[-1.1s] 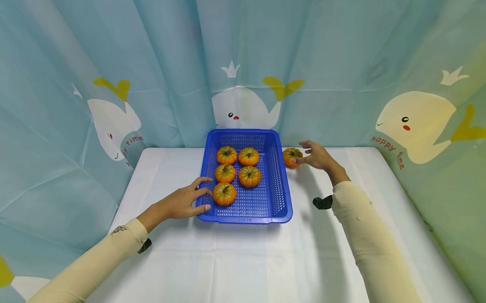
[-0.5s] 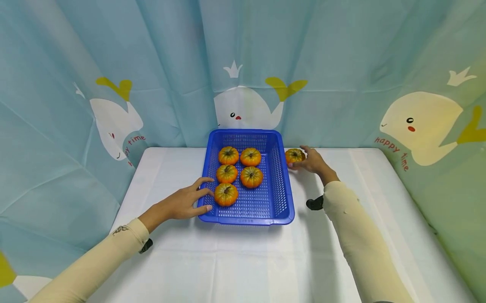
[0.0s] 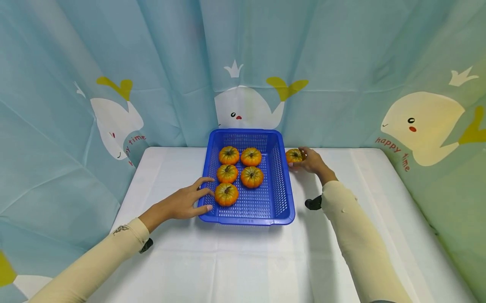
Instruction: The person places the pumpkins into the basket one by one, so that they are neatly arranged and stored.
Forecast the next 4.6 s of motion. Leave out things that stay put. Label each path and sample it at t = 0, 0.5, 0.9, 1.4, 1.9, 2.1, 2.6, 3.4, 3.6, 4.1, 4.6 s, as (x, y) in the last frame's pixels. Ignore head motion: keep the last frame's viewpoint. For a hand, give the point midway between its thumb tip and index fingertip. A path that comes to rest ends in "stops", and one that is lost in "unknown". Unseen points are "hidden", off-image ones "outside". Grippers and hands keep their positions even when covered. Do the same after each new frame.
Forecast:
small orange pumpkin: (295, 157) (295, 158) (296, 158) (297, 158) (300, 153) (300, 152) (299, 149) (290, 149) (286, 149) (271, 152) (258, 158)
right hand: (305, 156) (305, 157) (307, 157) (309, 157) (312, 153) (311, 152) (310, 149) (299, 146) (294, 148) (280, 150) (267, 157)

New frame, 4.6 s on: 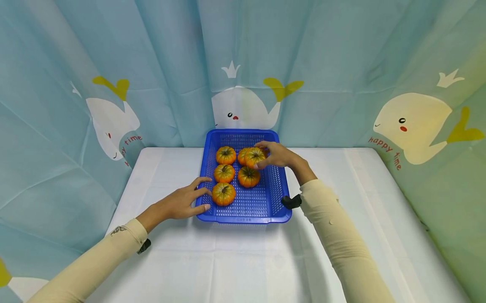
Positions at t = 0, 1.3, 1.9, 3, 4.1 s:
small orange pumpkin: (255, 157) (250, 167) (249, 163) (248, 164) (247, 173)
small orange pumpkin: (248, 177) (248, 183) (247, 183) (248, 186) (248, 195)
right hand: (264, 156) (258, 165) (257, 161) (257, 162) (258, 171)

